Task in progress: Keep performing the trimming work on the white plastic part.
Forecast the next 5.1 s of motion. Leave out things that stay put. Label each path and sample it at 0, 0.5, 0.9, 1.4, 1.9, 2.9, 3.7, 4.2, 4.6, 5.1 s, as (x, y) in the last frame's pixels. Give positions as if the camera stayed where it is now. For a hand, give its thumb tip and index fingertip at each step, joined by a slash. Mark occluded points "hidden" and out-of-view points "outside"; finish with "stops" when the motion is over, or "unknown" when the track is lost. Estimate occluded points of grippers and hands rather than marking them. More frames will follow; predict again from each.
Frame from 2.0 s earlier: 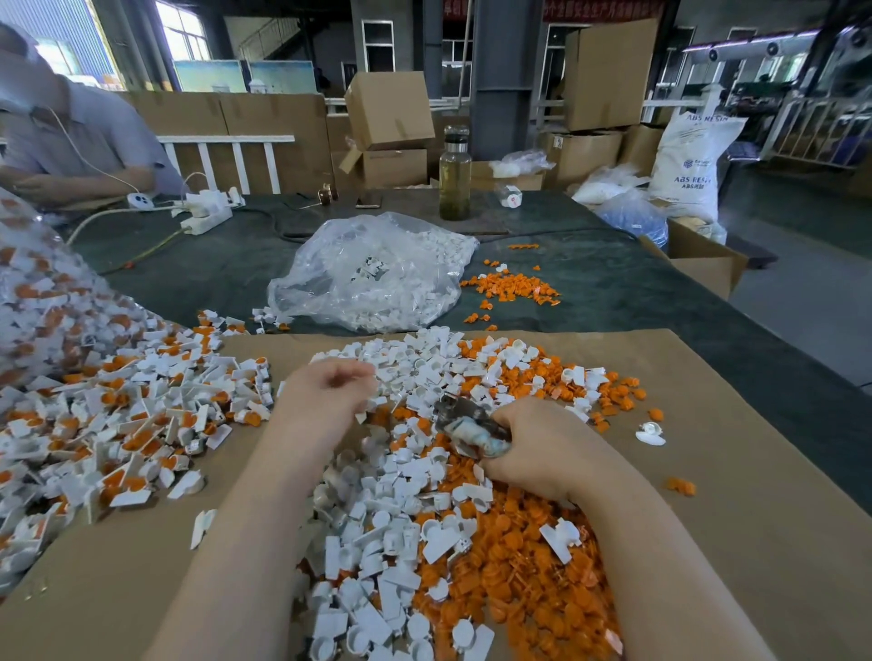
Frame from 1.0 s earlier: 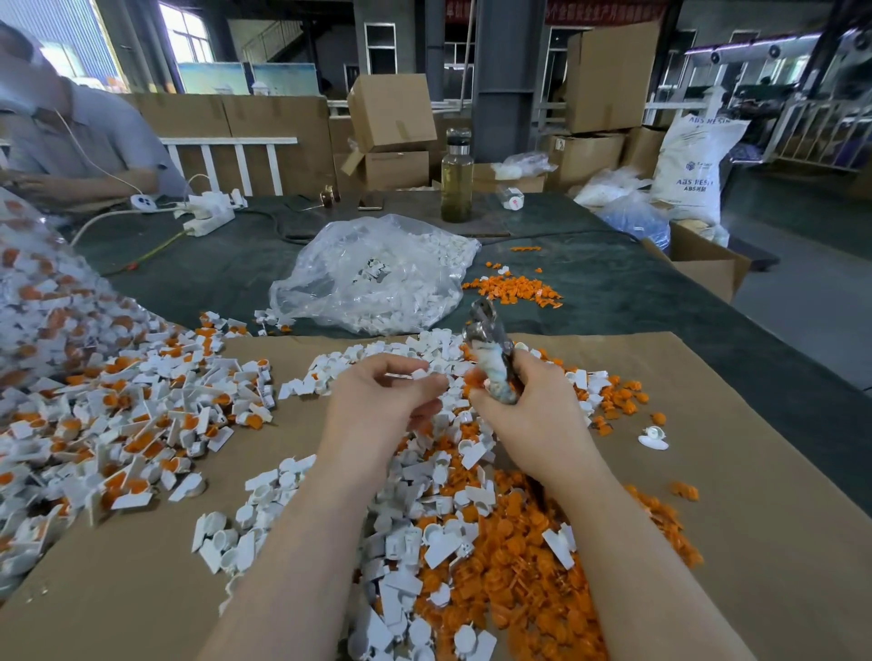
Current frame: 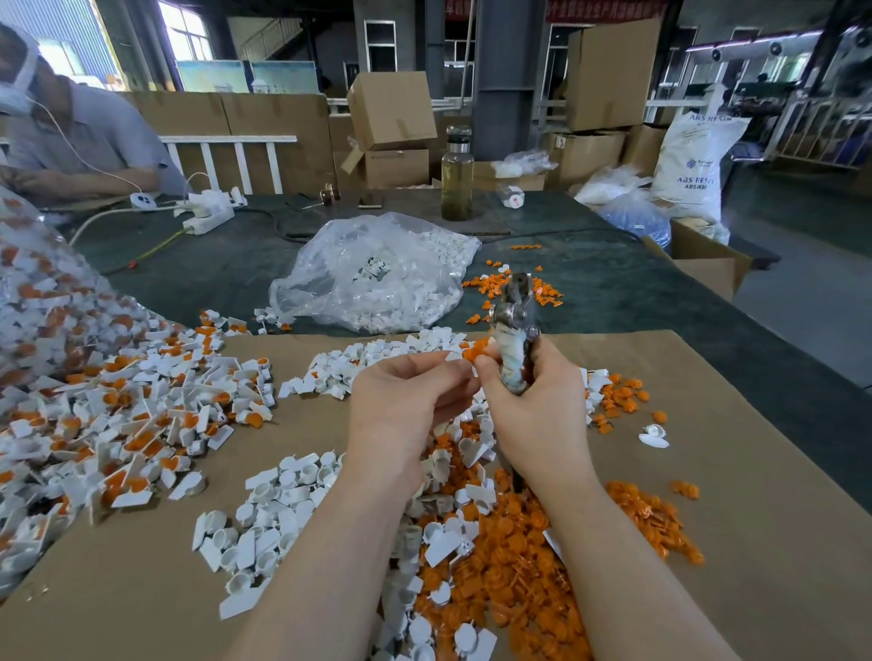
red-handled pliers wrapped in tape: (514, 357) (509, 361) (508, 361) (501, 371) (491, 385) (493, 382) (480, 386) (503, 354) (500, 356) (485, 387)
small white plastic part: (455, 358) (461, 356) (467, 364) (443, 354) (432, 345) (432, 347) (426, 343) (455, 355) (445, 353) (430, 344)
small orange plastic cap: (476, 352) (478, 353) (479, 363) (452, 356) (445, 347) (444, 347) (438, 343) (464, 352) (455, 354) (441, 347)
left hand: (470, 365)/(457, 358) (469, 357)/(468, 350) (469, 367)/(481, 363) (447, 351)/(445, 353) (438, 347)/(438, 346) (438, 348)/(438, 346) (431, 347)/(431, 344) (457, 355)/(454, 355) (443, 350)/(444, 351) (437, 347)/(437, 346)
right hand: (477, 353)/(488, 354) (478, 363)/(494, 369) (478, 368)/(493, 373) (474, 403)/(475, 383) (461, 419)/(463, 405) (461, 414)/(467, 402) (452, 414)/(457, 411) (468, 355)/(483, 364) (464, 368)/(475, 372) (454, 420)/(454, 411)

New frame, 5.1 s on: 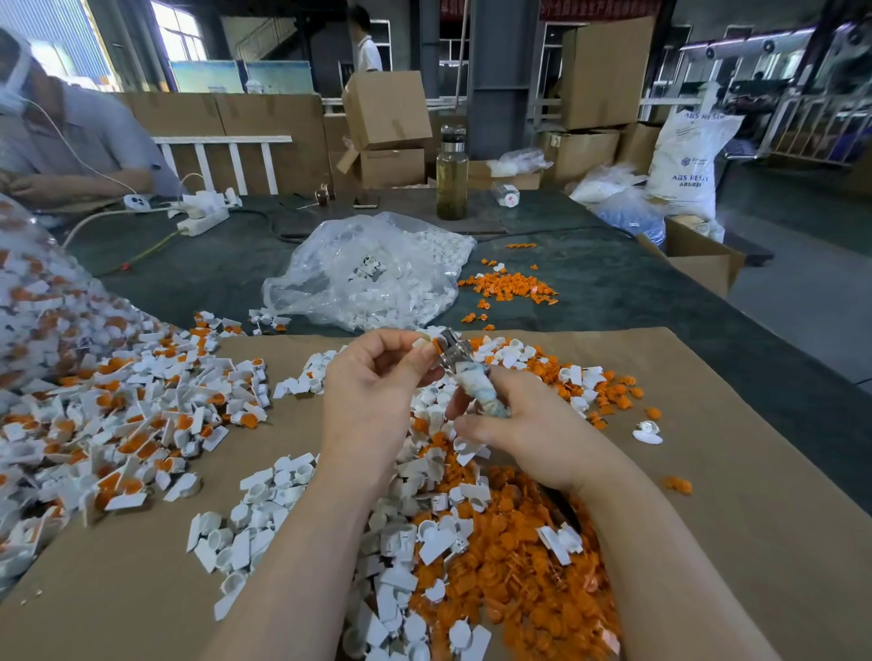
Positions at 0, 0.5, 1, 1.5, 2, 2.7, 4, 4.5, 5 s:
red-handled pliers wrapped in tape: (478, 386) (475, 391) (473, 389) (470, 389) (472, 393) (482, 391) (474, 352) (469, 347) (463, 335)
left hand: (430, 346)/(430, 345) (428, 352)/(428, 346) (423, 346)/(425, 343) (421, 346)/(423, 344) (423, 351)/(425, 348) (223, 379)/(234, 370) (453, 425)/(435, 424) (438, 406)/(440, 385) (433, 378)/(431, 365)
right hand: (448, 418)/(447, 410) (460, 418)/(462, 414) (451, 424)/(461, 413) (447, 419)/(452, 412) (456, 417)/(468, 420) (464, 414)/(476, 408) (478, 388)/(489, 403) (463, 394)/(468, 408) (454, 384)/(458, 388)

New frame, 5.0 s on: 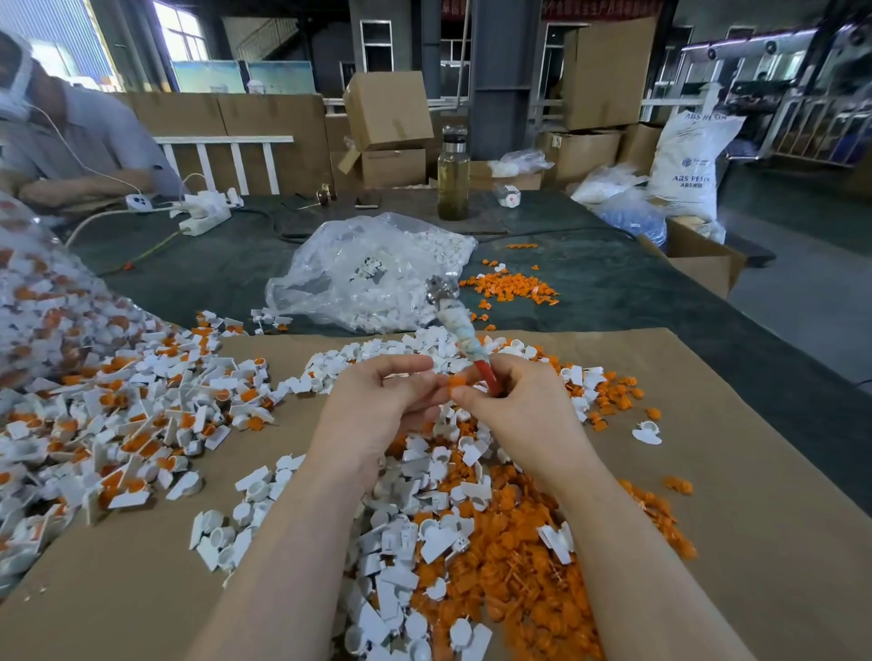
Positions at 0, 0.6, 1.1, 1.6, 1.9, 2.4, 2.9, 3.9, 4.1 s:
red-handled pliers wrapped in tape: (465, 335) (479, 323) (514, 304) (514, 299) (507, 307) (503, 311) (478, 315) (478, 373) (475, 375)
small white plastic part: hidden hidden (432, 389) (451, 363) (454, 349) (458, 350) (441, 354) (402, 335) (399, 335)
small orange plastic cap: (455, 382) (463, 385) (477, 366) (473, 352) (471, 347) (471, 347) (453, 354) (417, 334) (414, 335)
left hand: (435, 377)/(432, 365) (448, 409)/(451, 406) (468, 383)/(459, 386) (464, 374)/(447, 352) (464, 362)/(445, 341) (469, 357)/(459, 342) (453, 354)/(441, 344) (412, 343)/(399, 319) (411, 342)/(398, 319)
right hand: (455, 384)/(460, 388) (468, 376)/(467, 381) (478, 360)/(480, 368) (476, 347)/(482, 349) (476, 345)/(487, 354) (472, 348)/(487, 358) (463, 357)/(463, 357) (475, 437)/(463, 411) (469, 440)/(457, 421)

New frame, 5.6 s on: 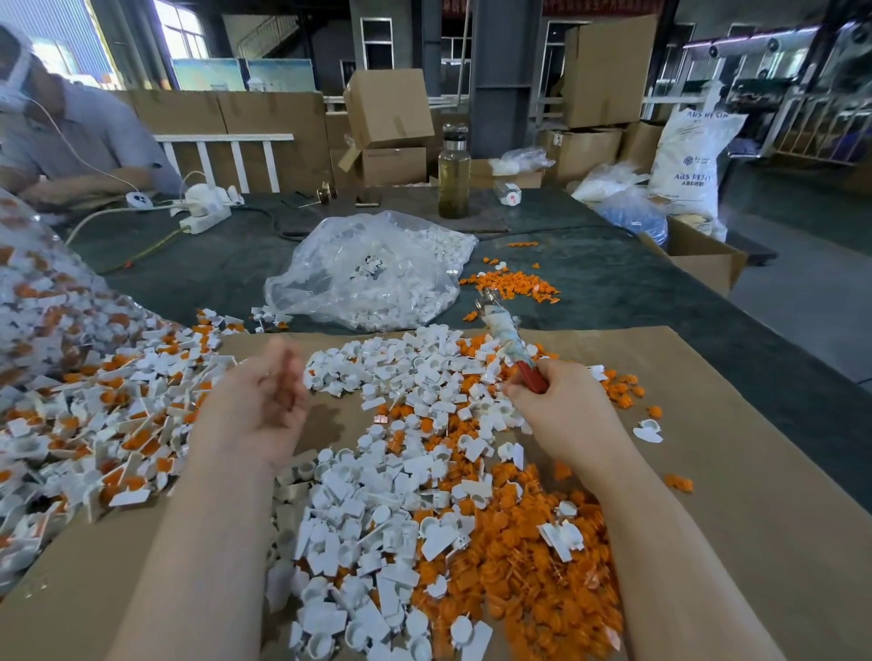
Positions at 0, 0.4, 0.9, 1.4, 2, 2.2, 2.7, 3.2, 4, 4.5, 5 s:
red-handled pliers wrapped in tape: (508, 339) (496, 345) (491, 349) (475, 331) (485, 319) (485, 321) (485, 315) (491, 317) (505, 311) (490, 314) (488, 315)
small white plastic part: hidden hidden hidden hidden hidden (405, 408) (429, 360) (433, 360) (444, 373) (439, 360) (456, 353)
small orange plastic cap: hidden hidden hidden (459, 386) (464, 375) (464, 375) (466, 365) (473, 360) (486, 354) (474, 358) (472, 351)
left hand: (277, 337)/(282, 336) (365, 409)/(384, 393) (390, 414)/(401, 415) (457, 383)/(451, 372) (426, 417)/(416, 397) (416, 413)/(417, 386) (429, 363)/(433, 348) (449, 371)/(434, 357) (450, 388)/(443, 366) (445, 374)/(440, 356) (467, 365)/(461, 359)
right hand: (508, 377)/(511, 393) (500, 382)/(508, 404) (493, 384)/(506, 405) (463, 375)/(464, 385) (470, 365)/(479, 381) (470, 367)/(479, 384) (464, 359)/(473, 366) (473, 356)/(481, 362) (484, 347)/(491, 354) (474, 356)/(481, 362) (473, 350)/(484, 340)

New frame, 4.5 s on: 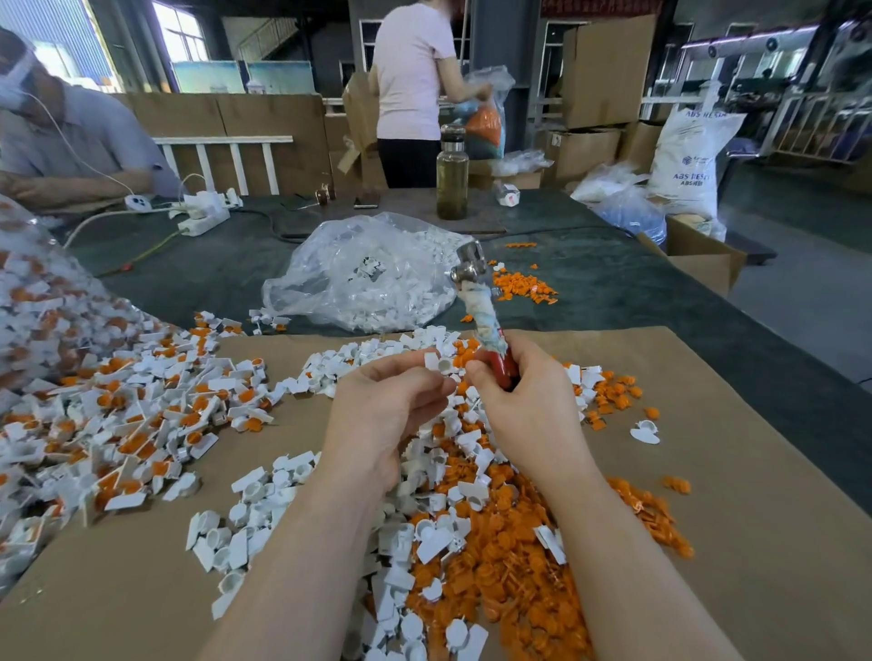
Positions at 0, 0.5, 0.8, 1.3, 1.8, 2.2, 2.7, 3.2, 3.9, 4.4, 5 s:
red-handled pliers wrapped in tape: (485, 316) (484, 317) (481, 317) (469, 324) (471, 363) (457, 373) (440, 376) (483, 342) (482, 341) (471, 335) (487, 323)
small white plastic part: (435, 363) (451, 355) (455, 358) (440, 361) (398, 336) (391, 334) (374, 339) hidden hidden hidden hidden
small orange plastic cap: (470, 360) (468, 353) (467, 356) (451, 363) (412, 335) (403, 331) (383, 334) hidden hidden hidden hidden
left hand: (441, 376)/(436, 359) (462, 367)/(456, 361) (465, 364)/(462, 363) (448, 355)/(442, 360) (407, 339)/(405, 341) (399, 337)/(398, 335) (380, 343)/(381, 343) (194, 397)/(206, 384) (396, 420)/(406, 426) (442, 384)/(454, 379) (420, 412)/(433, 389)
right hand: (469, 358)/(476, 364) (468, 351)/(479, 342) (469, 353)/(480, 349) (461, 379)/(462, 379) (475, 436)/(466, 415) (466, 443)/(452, 426) (459, 428)/(468, 426) (489, 382)/(500, 396) (486, 379)/(493, 392) (457, 376)/(461, 388) (468, 364)/(473, 377)

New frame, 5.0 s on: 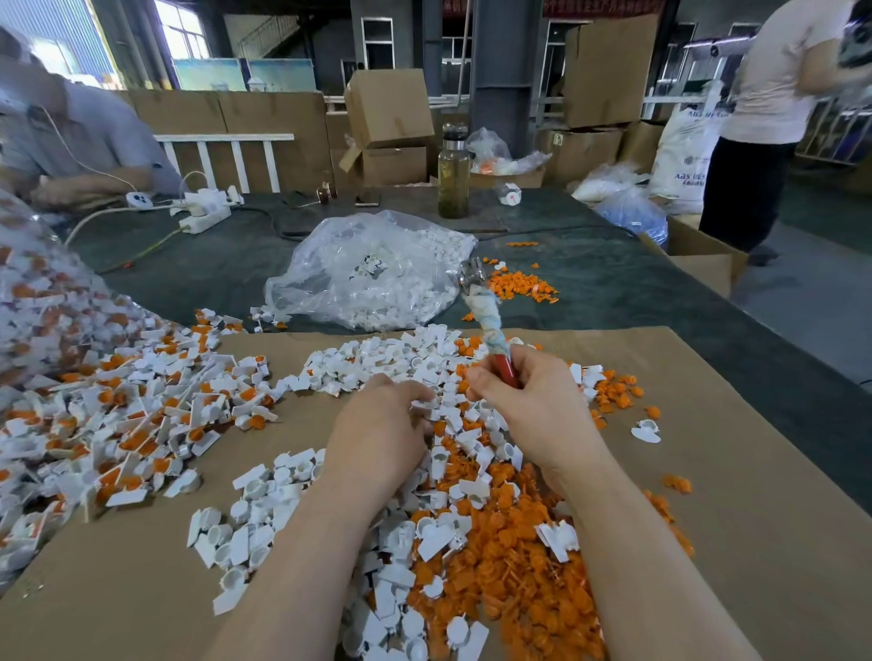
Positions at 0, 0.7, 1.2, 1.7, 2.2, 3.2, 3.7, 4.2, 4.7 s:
red-handled pliers wrapped in tape: (489, 322) (484, 324) (488, 321) (485, 319) (484, 321) (471, 325) (477, 351) (465, 356) (493, 307)
small white plastic part: hidden (420, 419) (434, 361) (420, 358) (437, 355) (450, 359) (404, 331) (395, 329) (450, 344)
small orange plastic cap: (463, 372) (461, 375) (465, 372) (462, 367) (465, 359) (461, 365) (420, 331) (410, 329) (463, 343)
left hand: (421, 410)/(434, 387) (442, 423)/(438, 410) (446, 355)/(443, 367) (436, 352)/(434, 354) (448, 361)/(441, 357) (466, 354)/(461, 352) (415, 335)/(412, 329) (402, 333)/(399, 327) (455, 343)/(451, 339)
right hand: (470, 362)/(474, 375) (467, 367)/(476, 383) (469, 364)/(477, 380) (464, 361)/(478, 378) (467, 357)/(479, 372) (468, 373)/(468, 380) (474, 421)/(462, 406) (454, 414)/(461, 411) (465, 343)/(467, 356)

